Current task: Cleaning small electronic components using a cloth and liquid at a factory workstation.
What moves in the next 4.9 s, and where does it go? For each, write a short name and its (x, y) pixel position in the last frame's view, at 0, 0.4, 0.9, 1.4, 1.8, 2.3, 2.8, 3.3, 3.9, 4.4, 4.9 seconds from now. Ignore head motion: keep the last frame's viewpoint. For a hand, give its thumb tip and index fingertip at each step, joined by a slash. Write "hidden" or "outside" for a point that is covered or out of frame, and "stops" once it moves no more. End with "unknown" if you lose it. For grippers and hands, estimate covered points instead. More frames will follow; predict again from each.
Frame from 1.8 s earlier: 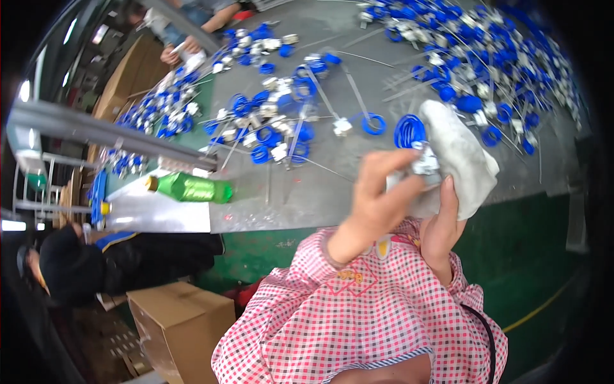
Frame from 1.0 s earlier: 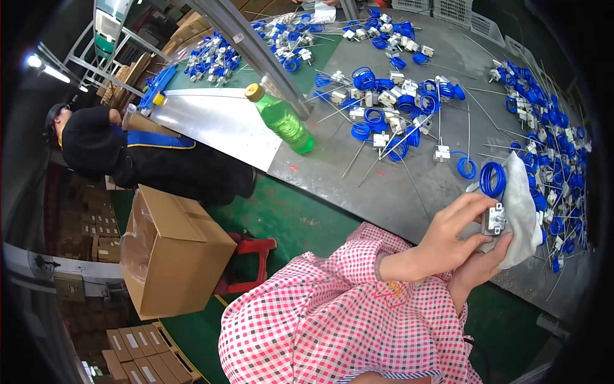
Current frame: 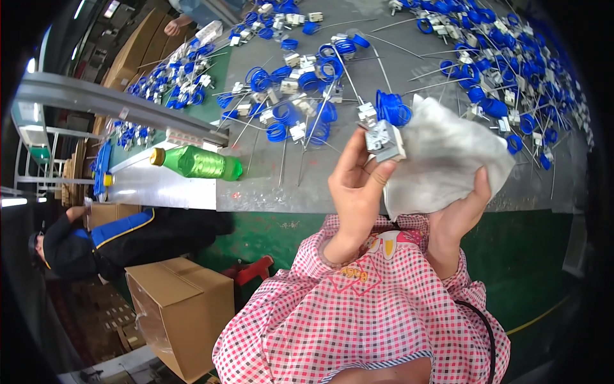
white cleaning cloth: (446, 158) (434, 156) (527, 172) (455, 151) (477, 148) (482, 165) (449, 157) (451, 159) (524, 167) (537, 210) (558, 252)
thermostat with blue coil: (386, 131) (387, 131) (431, 116) (408, 111) (438, 132) (407, 117) (418, 159) (416, 158) (345, 112) (313, 54) hidden
thermostat with blue coil: (477, 104) (477, 104) (477, 104) (477, 104) (477, 104) (477, 104) (477, 104) (477, 104) (477, 104) (477, 104) (474, 80)
thermostat with blue coil: (369, 113) (369, 113) (369, 113) (369, 113) (369, 113) (369, 113) (369, 113) (369, 113) (369, 113) (347, 61) (358, 58)
left hand: (391, 164)/(363, 126) (395, 164)/(368, 127) (428, 150)/(425, 101) (415, 141)/(406, 99) (435, 161)/(437, 117) (417, 152)/(387, 103) (426, 175)/(415, 142) (430, 185)/(413, 150) (377, 149)/(376, 117) (349, 74)/(345, 62) (474, 108)/(478, 101)
right hand: (479, 172)/(480, 145) (427, 192)/(455, 154) (544, 201)/(545, 167) (440, 183)/(465, 165) (476, 177)/(497, 157) (511, 184)/(512, 156) (443, 181)/(453, 138) (423, 166)/(447, 130) (554, 176)/(562, 169) (563, 229)/(566, 222) (564, 261)/(566, 255)

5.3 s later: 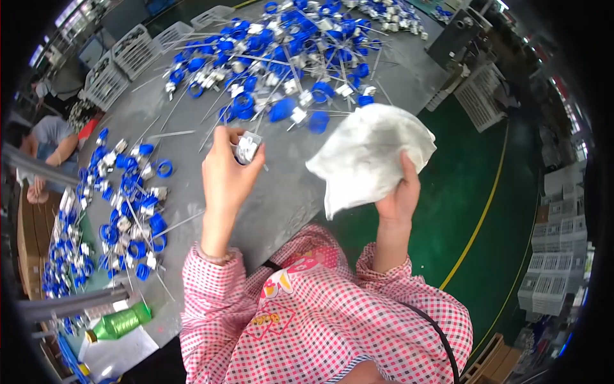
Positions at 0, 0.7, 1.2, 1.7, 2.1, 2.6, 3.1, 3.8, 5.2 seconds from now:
white cleaning cloth: (369, 156) (231, 210) (313, 167) (238, 179) (246, 182) (212, 199) (202, 230) (227, 190) (202, 222)
thermostat with blue coil: (246, 146) (206, 212) (184, 241) (244, 221) (225, 227) (221, 239) (231, 249) (212, 245) (218, 241)
left hand: (260, 150)/(243, 139) (225, 219)/(202, 196) (179, 250)/(161, 218) (244, 231)/(225, 204) (221, 233)/(202, 216) (221, 236)/(197, 218) (217, 238)/(201, 228) (214, 242)/(189, 225) (204, 264)/(211, 263)
right hand: (405, 152)/(390, 133) (248, 226)/(236, 204) (349, 130)/(324, 124) (258, 177)/(240, 169) (266, 170)/(259, 155) (239, 217)/(227, 197) (221, 238)/(214, 220) (238, 191)/(233, 176) (205, 235)/(193, 224)

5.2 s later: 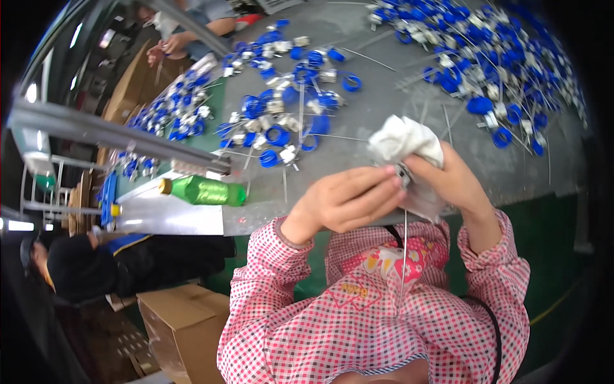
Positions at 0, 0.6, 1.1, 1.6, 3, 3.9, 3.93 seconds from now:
white cleaning cloth: (408, 149) (406, 151) (435, 133) (465, 117) (392, 128) (499, 186) (500, 185)
thermostat with blue coil: (403, 176) (398, 170) (339, 177) (284, 118) hidden hidden hidden
left hand: (379, 187)/(396, 190) (375, 187)/(397, 182) (318, 170)/(331, 159) (283, 90)/(278, 70) (377, 118)/(368, 102) (438, 66)/(443, 61) (443, 68)/(447, 62)
right hand: (407, 162)/(393, 145) (407, 159)/(392, 145) (453, 109)/(444, 97) (503, 126)/(484, 100) (422, 124)/(397, 121) (529, 189)/(517, 174) (531, 189)/(518, 172)

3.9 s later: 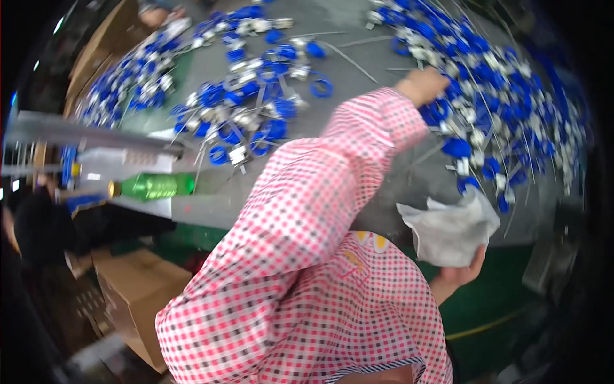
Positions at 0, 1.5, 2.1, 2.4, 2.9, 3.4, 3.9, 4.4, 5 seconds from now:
white cleaning cloth: (451, 228) (304, 102) (367, 123) (263, 96) (309, 143) (415, 147) (293, 113) (309, 151) (274, 140)
thermostat with blue coil: hidden (296, 152) (246, 127) (269, 161) (242, 121) (280, 110) (303, 182) (277, 182) (286, 195)
left hand: (432, 90)/(439, 86) (290, 138)/(268, 107) (244, 120)/(242, 95) (267, 132)/(255, 102) (243, 117)/(242, 94) (280, 113)/(265, 79) (310, 162)/(305, 126) (279, 143)/(270, 115) (283, 154)/(274, 135)
right hand: (480, 245)/(474, 223) (319, 149)/(317, 119) (425, 87)/(410, 68) (282, 126)/(286, 105) (328, 159)/(334, 134) (451, 137)/(441, 120) (312, 144)/(324, 114) (342, 171)/(348, 143) (299, 173)/(301, 139)

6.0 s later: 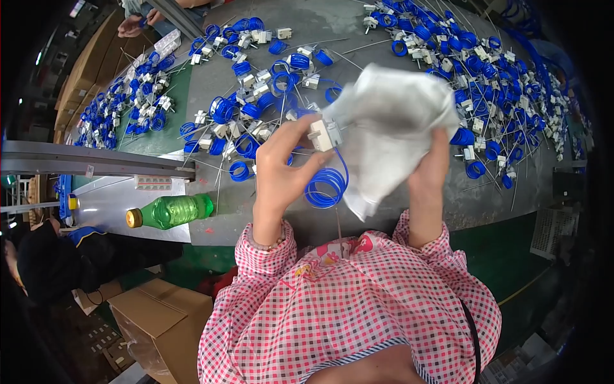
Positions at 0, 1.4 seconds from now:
white cleaning cloth: (391, 130) (368, 128)
thermostat with blue coil: (325, 156) (338, 164)
left hand: (324, 150)/(317, 119) (322, 158)/(343, 147)
right hand: (434, 124)/(420, 105) (367, 137)/(363, 108)

